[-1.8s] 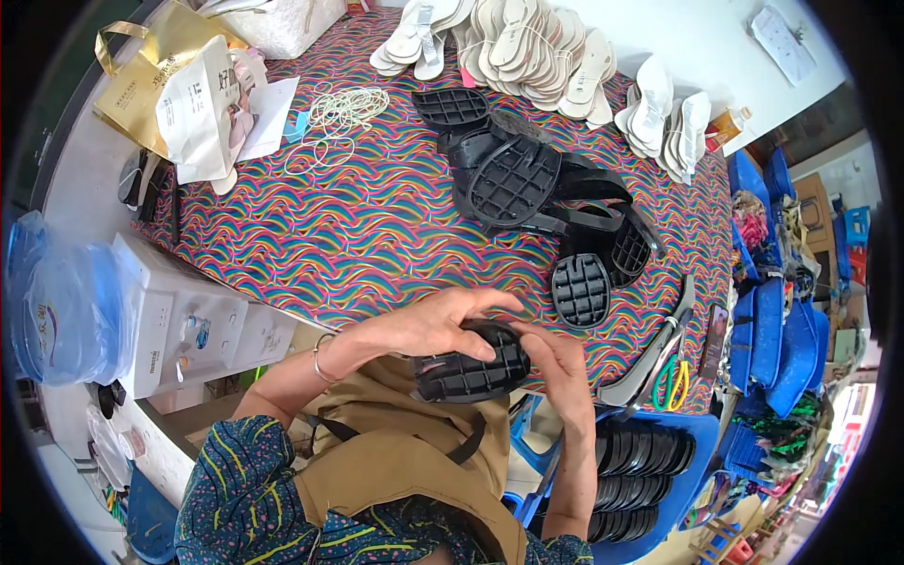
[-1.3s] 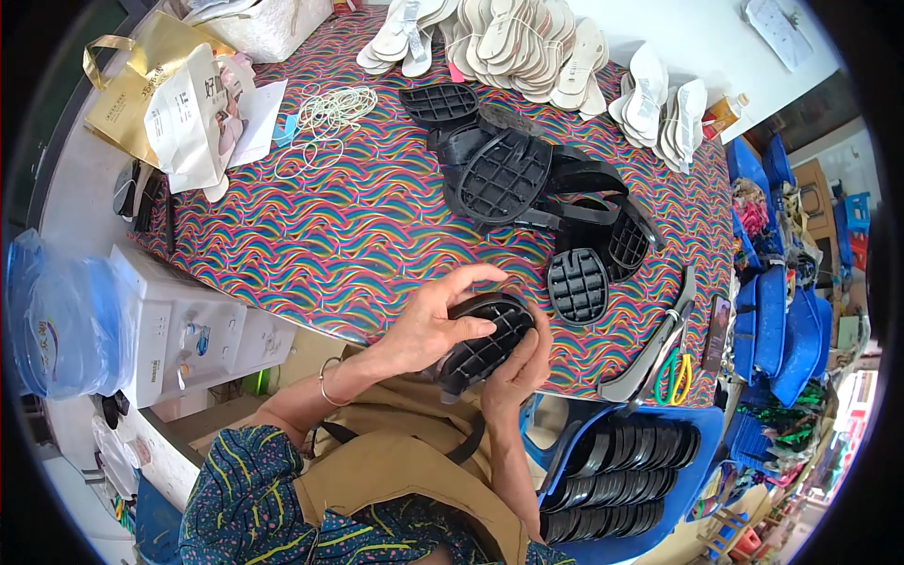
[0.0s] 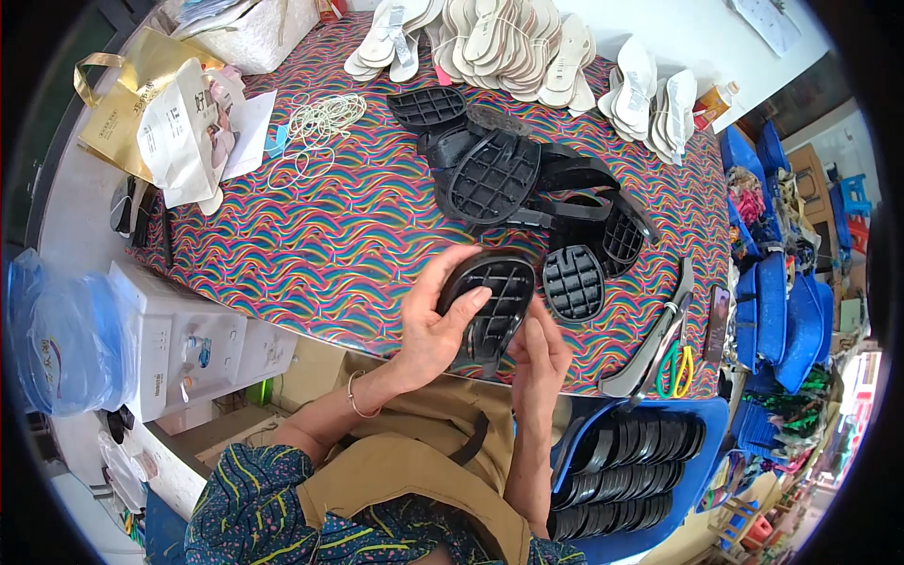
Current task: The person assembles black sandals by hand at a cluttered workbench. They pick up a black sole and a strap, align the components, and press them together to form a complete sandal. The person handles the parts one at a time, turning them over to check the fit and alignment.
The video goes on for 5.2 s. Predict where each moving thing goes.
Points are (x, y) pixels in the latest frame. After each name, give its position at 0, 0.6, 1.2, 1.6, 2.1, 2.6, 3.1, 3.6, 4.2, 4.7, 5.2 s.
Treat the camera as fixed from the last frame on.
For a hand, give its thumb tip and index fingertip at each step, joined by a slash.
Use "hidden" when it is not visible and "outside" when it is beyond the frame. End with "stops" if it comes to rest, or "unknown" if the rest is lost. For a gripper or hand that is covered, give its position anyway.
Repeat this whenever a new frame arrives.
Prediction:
black grid-pattern sole piece with edge wrap: (487, 307) (494, 300) (489, 320) (497, 314) (512, 324) (509, 327) (499, 321) (494, 319) (506, 308) stops
left hand: (485, 291)/(472, 246) (488, 296)/(471, 257) (491, 304)/(488, 270) (499, 306)/(505, 282) (498, 326)/(519, 270) (500, 327)/(512, 269) (493, 325)/(505, 259) (492, 323)/(497, 299) (485, 309)/(490, 282) (494, 302)/(485, 282) (482, 297)/(482, 286)
right hand: (531, 320)/(529, 293) (513, 335)/(500, 341) (533, 295)/(532, 274) (537, 313)/(542, 286) (540, 349)/(554, 324) (508, 340)/(516, 308) (504, 333)/(500, 298) (509, 321)/(511, 299) (512, 312)/(517, 291) (511, 310)/(518, 289) (517, 302)/(524, 286)

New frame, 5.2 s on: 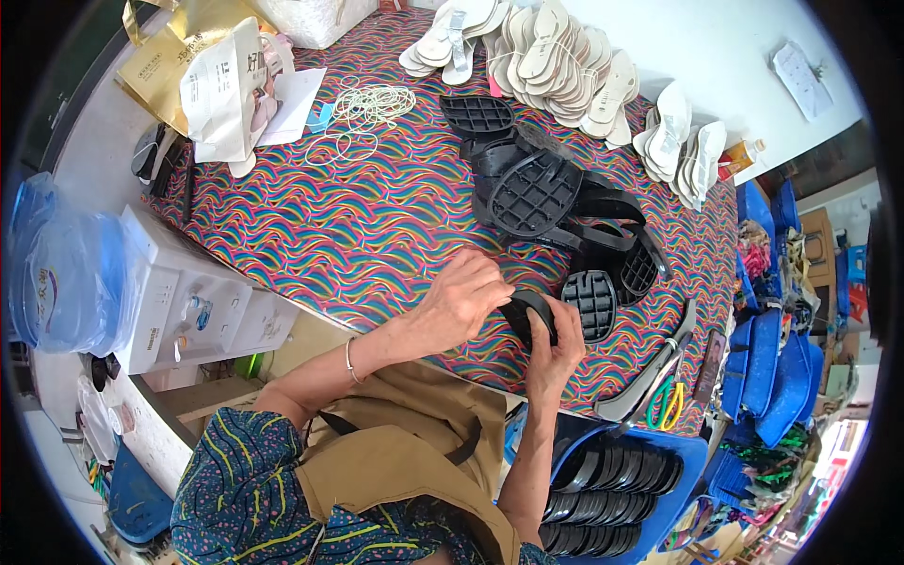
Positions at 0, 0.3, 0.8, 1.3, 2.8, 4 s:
black grid-pattern sole piece with edge wrap: (527, 316) (533, 316) (537, 315) (540, 320) (515, 315) (572, 373)
left hand: (503, 304)/(505, 293) (509, 297)/(503, 286) (515, 317)/(529, 291) (515, 326)/(540, 310) (514, 316)/(528, 305) (542, 354)/(546, 346)
right hand: (534, 314)/(543, 299) (543, 311)/(551, 299) (563, 337)/(572, 316) (546, 328)/(552, 314) (518, 321)/(523, 339) (601, 400)/(591, 378)

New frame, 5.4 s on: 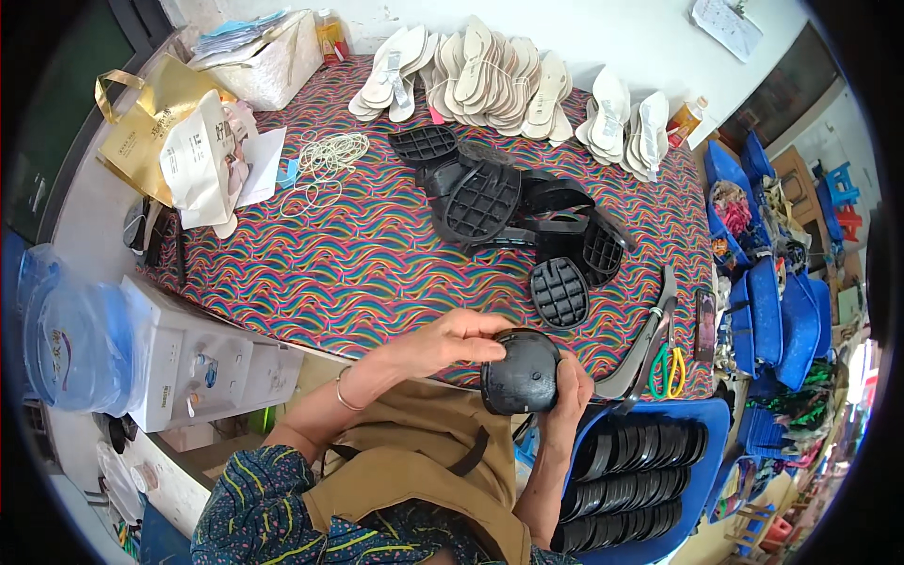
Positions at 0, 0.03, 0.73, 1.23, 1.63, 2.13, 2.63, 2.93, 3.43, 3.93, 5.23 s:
black grid-pattern sole piece with edge wrap: (520, 371) (519, 372) (497, 366) (476, 349) (475, 339) (465, 322) (463, 321) (469, 316) (456, 319) (290, 249) (286, 264)
curved black strip with grey underside: (654, 346) (654, 346) (654, 346) (654, 346) (654, 346) (654, 346) (654, 346) (654, 346) hidden hidden (529, 370)
left hand: (507, 337)/(517, 346) (504, 339)/(515, 349) (497, 339)/(514, 332) (472, 301)/(503, 302) (470, 298)/(499, 295) (452, 284)/(485, 273) (448, 272)/(480, 269) (452, 270)/(476, 265) (451, 275)/(467, 274) (316, 233)/(284, 216) (553, 342)/(566, 338)
right hand: (559, 362)/(543, 354) (560, 360)/(543, 355) (537, 343)/(521, 358) (525, 323)/(502, 309) (520, 340)/(499, 329) (514, 343)/(500, 331) (509, 340)/(492, 326) (495, 337)/(497, 317) (489, 335)/(496, 321) (583, 360)/(578, 359) (535, 382)/(537, 373)

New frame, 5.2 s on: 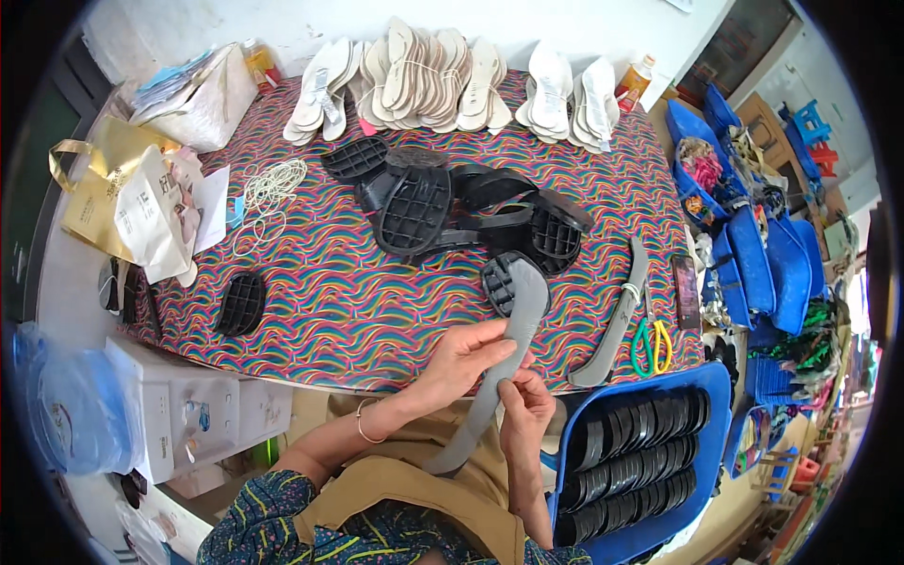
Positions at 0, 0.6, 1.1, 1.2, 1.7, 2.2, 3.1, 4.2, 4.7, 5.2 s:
curved black strip with grey underside: (500, 370) (495, 360) (506, 362) (506, 362) (503, 380) (497, 399) (483, 408) (139, 250) (472, 415) (459, 399)
left hand: (510, 344)/(525, 336) (503, 351)/(512, 309) (503, 364)/(513, 322) (503, 365)/(514, 323) (501, 371)/(511, 329) (489, 359)/(502, 340) (494, 360)/(499, 358) (124, 225)/(140, 213) (492, 401)/(508, 369) (448, 395)/(454, 385)
right hand: (503, 384)/(503, 375) (532, 367)/(534, 358) (522, 341)/(530, 336) (523, 344)/(529, 341) (516, 351)/(527, 347) (505, 358)/(508, 353) (516, 370)/(518, 367) (524, 454)/(523, 443) (515, 396)/(512, 380) (589, 433)/(605, 417)

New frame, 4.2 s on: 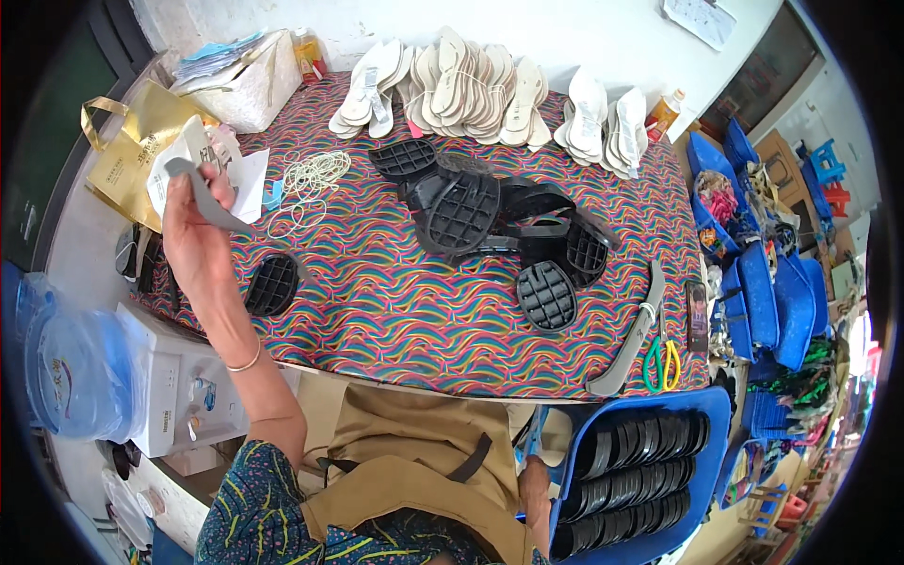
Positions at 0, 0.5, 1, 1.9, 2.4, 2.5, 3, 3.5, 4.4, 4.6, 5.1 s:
black grid-pattern sole piece: (547, 295) (547, 295) (547, 295) (550, 298) (488, 347) (482, 352) (477, 355) (478, 353) (484, 340) (488, 344) (492, 352)
curved black strip with grey underside: (203, 202) (510, 404) (481, 391) (551, 402) (563, 365) (537, 352) (513, 353) (513, 352) (518, 368) (521, 371) (529, 365)
left hand: (176, 180)/(196, 171) (528, 394)/(545, 365) (479, 390)/(485, 382) (536, 297)/(526, 278) (492, 326)/(500, 314) (482, 334)/(493, 324) (486, 333)/(489, 332) (488, 332)/(493, 330) (495, 307)/(503, 306) (496, 313)/(503, 311) (488, 332)/(482, 310)
right hand: (529, 463)/(529, 452) (545, 395)/(544, 379) (601, 441)/(618, 426) (543, 415)/(538, 406) (558, 370)/(551, 373) (537, 359)/(528, 359) (510, 350)/(507, 334) (511, 351)/(511, 329) (515, 396)/(509, 373) (515, 398)/(510, 374) (537, 370)/(524, 361)

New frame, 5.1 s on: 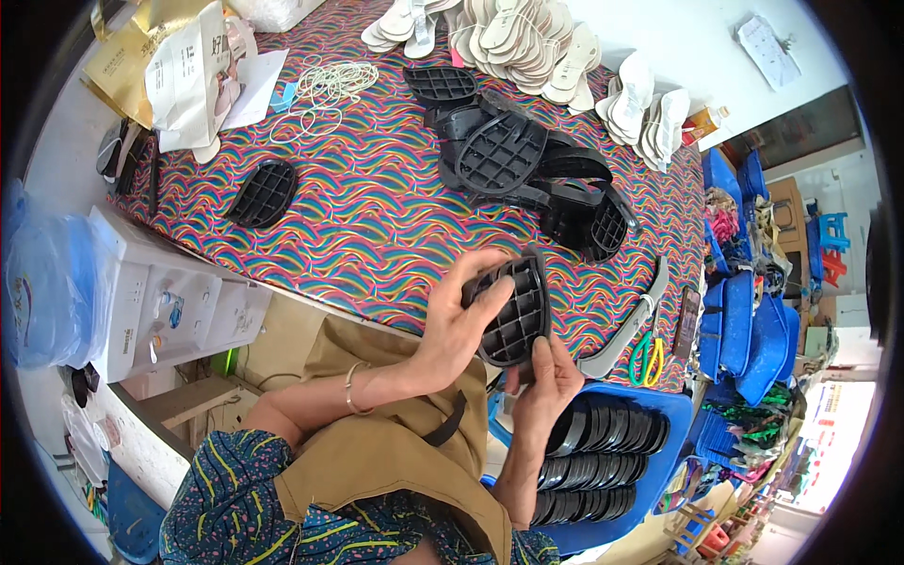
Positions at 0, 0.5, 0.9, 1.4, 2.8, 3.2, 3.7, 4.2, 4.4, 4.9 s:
black grid-pattern sole piece: (508, 311) (443, 358) (446, 343) (457, 362) (509, 336) (512, 321) (515, 319) (520, 322) (526, 327) (538, 348)
curved black strip with grey underside: (540, 332) (477, 327) (476, 341) (505, 355) (531, 286) (532, 275) (529, 267) (530, 275) (536, 285) (551, 345)
left hand: (511, 288)/(504, 262) (458, 349)/(486, 296) (439, 356)/(495, 311) (464, 378)/(510, 315) (521, 321)/(533, 274) (526, 301)/(543, 264) (525, 301)/(542, 259) (530, 302)/(543, 264) (535, 313)/(546, 272) (537, 344)/(553, 326)
right hand: (543, 338)/(530, 326) (502, 347)/(494, 318) (507, 358)/(480, 359) (567, 362)/(570, 355) (544, 353)/(538, 337) (517, 365)/(524, 335) (516, 367)/(525, 343) (507, 372)/(514, 345) (507, 374)/(514, 345) (505, 388)/(523, 347)

